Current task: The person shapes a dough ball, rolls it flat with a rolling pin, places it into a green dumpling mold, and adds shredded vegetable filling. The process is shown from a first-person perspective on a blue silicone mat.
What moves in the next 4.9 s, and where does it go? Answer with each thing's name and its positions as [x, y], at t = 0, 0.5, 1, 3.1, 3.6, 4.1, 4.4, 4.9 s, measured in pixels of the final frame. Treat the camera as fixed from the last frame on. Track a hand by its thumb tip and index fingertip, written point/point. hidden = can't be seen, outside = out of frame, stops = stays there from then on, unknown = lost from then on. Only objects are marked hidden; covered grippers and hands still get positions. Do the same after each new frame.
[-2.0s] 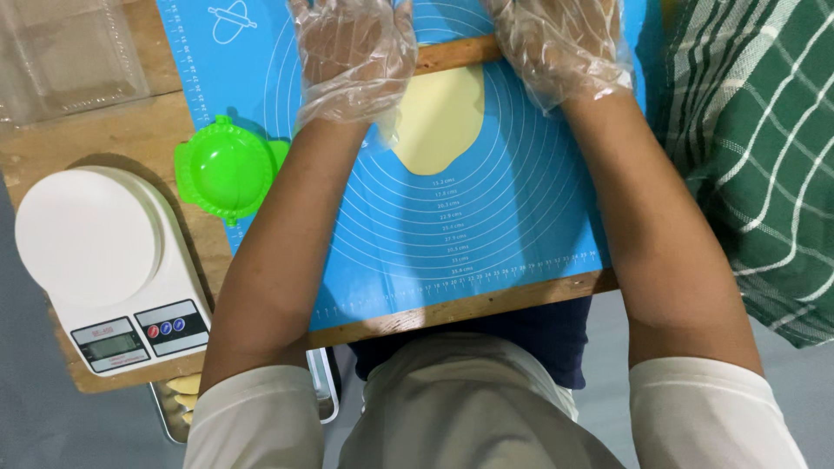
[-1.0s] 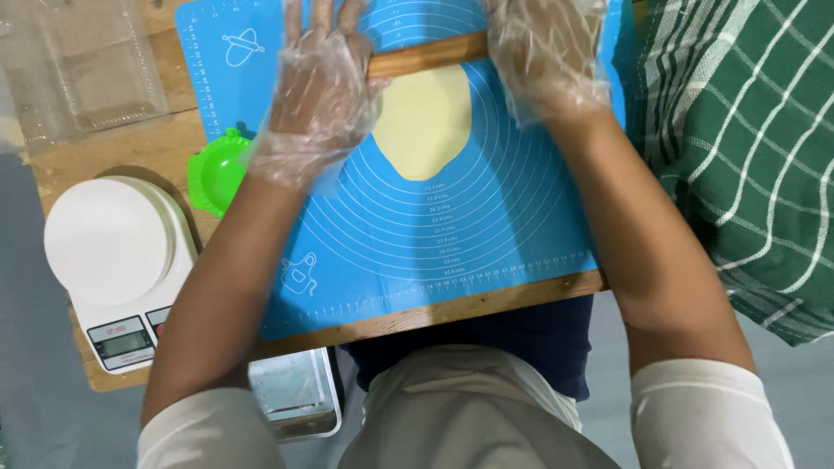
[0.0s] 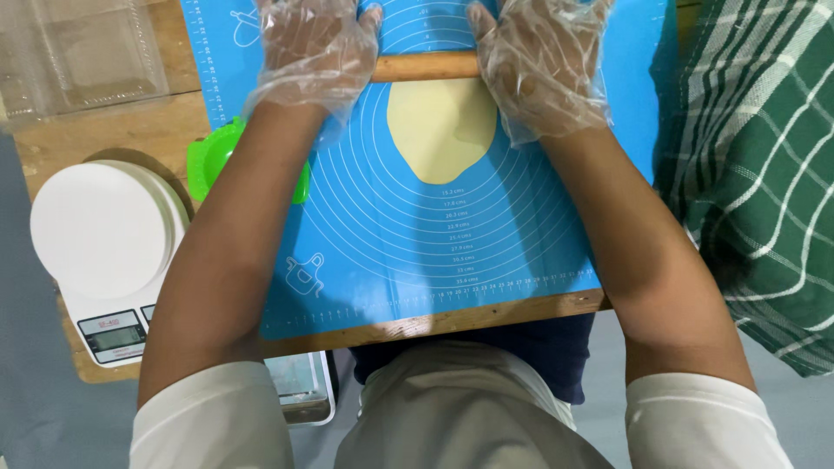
wooden rolling pin: [427, 65] [432, 45] [445, 30] hidden [470, 23] [471, 69] [475, 99] [502, 153]
right hand: [475, 9]/[503, 10] outside/[509, 9] outside unknown

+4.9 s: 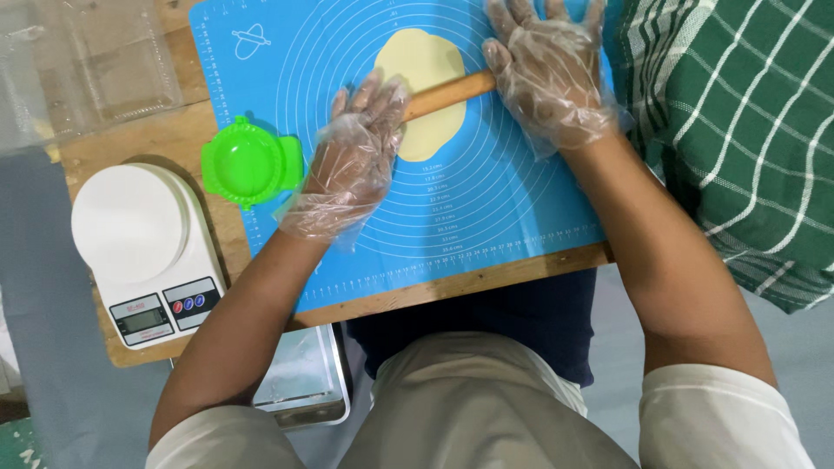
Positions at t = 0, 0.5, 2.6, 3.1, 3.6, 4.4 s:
wooden rolling pin: [450, 94] [464, 119] [390, 51] [391, 33] [399, 44] [449, 95]
left hand: [392, 133]/[406, 89] [405, 165]/[421, 129] unknown
right hand: [495, 40]/outside [506, 97]/[516, 39] outside outside outside [474, 48]/outside

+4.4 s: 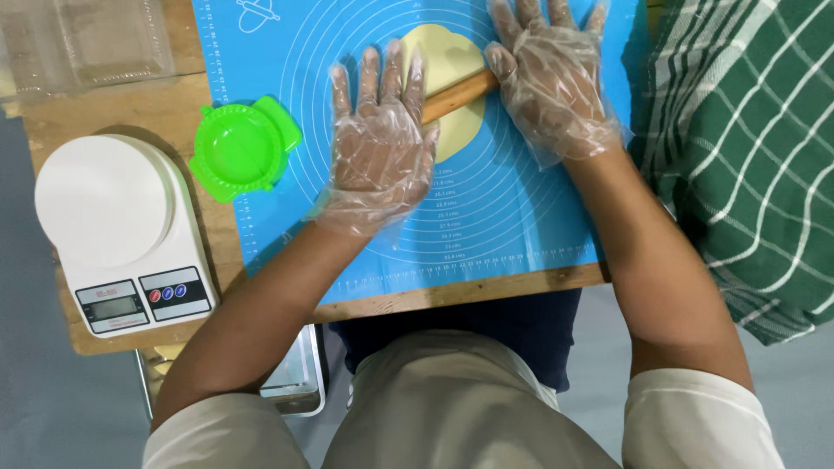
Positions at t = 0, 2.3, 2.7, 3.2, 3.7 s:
wooden rolling pin: [460, 94] [473, 50] [502, 78] [498, 112] [485, 121]
left hand: [434, 131]/[411, 56] [451, 37]/outside [492, 112]/[470, 39] [453, 171]/[439, 99] [411, 159]/[407, 139]
right hand: [492, 47]/outside [510, 5]/[517, 6] [527, 32]/[548, 48] [535, 82]/[560, 19] [542, 89]/[559, 45]

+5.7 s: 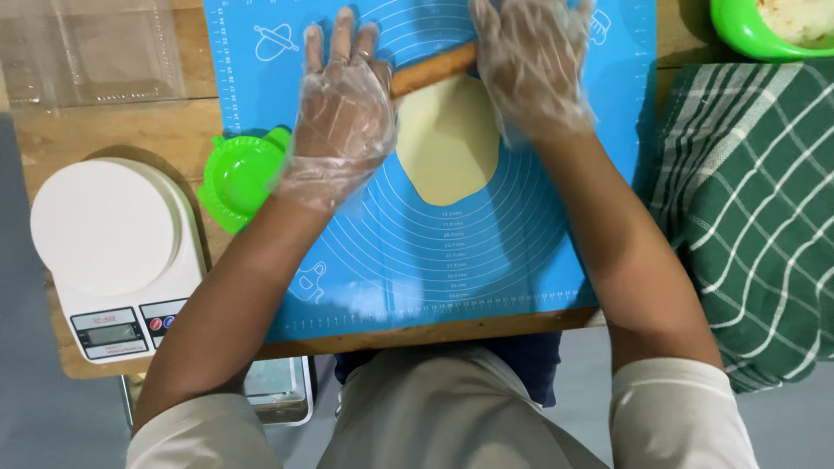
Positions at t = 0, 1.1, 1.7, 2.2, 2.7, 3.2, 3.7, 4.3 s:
wooden rolling pin: [435, 68] [505, 70] [501, 77] [489, 116] [458, 169] [455, 178] [455, 191] [427, 200]
left hand: [397, 93]/[379, 64] outside [451, 77]/[440, 48] [459, 101]/[467, 28] [411, 169]/[423, 108] [404, 154]/[414, 97] [409, 149]/[408, 93] [375, 151]/[391, 117]
right hand: [487, 28]/outside outside [564, 36]/outside [536, 104]/[573, 55] [474, 238]/[518, 178] [477, 253]/[518, 198] [481, 268]/[513, 215] [485, 290]/[472, 238]

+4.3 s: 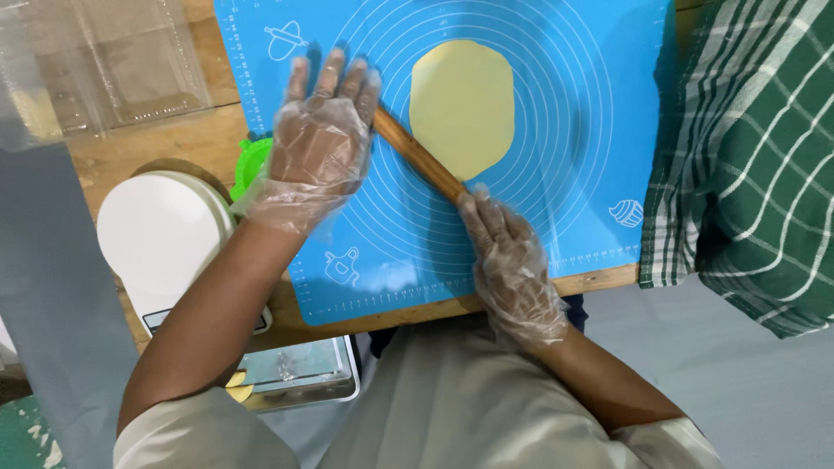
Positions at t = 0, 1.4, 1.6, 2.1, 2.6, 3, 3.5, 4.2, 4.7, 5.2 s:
wooden rolling pin: [421, 158] [476, 138] [486, 140] [493, 147] [513, 152] [470, 92] [475, 87] [494, 89] [519, 122] [586, 147]
left hand: [364, 114]/[376, 77] [460, 220]/[438, 155] [464, 222]/[446, 158] [453, 214]/[459, 157] [463, 225]/[483, 178] [434, 193]/[439, 136] [467, 183]/[444, 112] [493, 199]/[479, 126] [531, 227]/[538, 155] [306, 166]/[276, 132]
right hand: [490, 245]/[469, 191] [512, 78]/[516, 30] [518, 84]/[523, 29] [518, 81]/[528, 21] [535, 111]/[539, 62] [489, 34]/outside [483, 13]/[496, 10] [511, 29]/outside [538, 50]/[544, 10] [602, 66]/[590, 22]

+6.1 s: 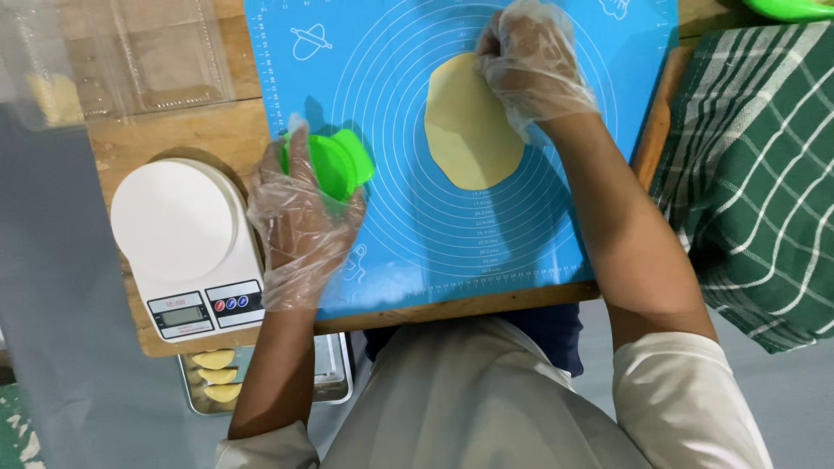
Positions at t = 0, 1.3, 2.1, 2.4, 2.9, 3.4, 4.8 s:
flat pale yellow dough: [474, 122] [555, 172] [561, 171] [559, 168] [539, 148] [526, 127] [504, 136]
green dumpling mold: [322, 168] [436, 123] [559, 117] [559, 117] [559, 117] [559, 117] [545, 140]
left hand: [358, 189]/[296, 125] [459, 161]/[424, 58] [497, 152]/[505, 132] [491, 157]/[499, 133] [488, 146]/[492, 126] [486, 106]/[481, 95] [460, 166]/[476, 73]
right hand: [486, 59]/[487, 59] [574, 142]/[583, 124] [564, 159]/[590, 139] [566, 151]/[585, 139] [553, 121]/[562, 110] [526, 72]/[530, 68] [567, 111]/[567, 95]

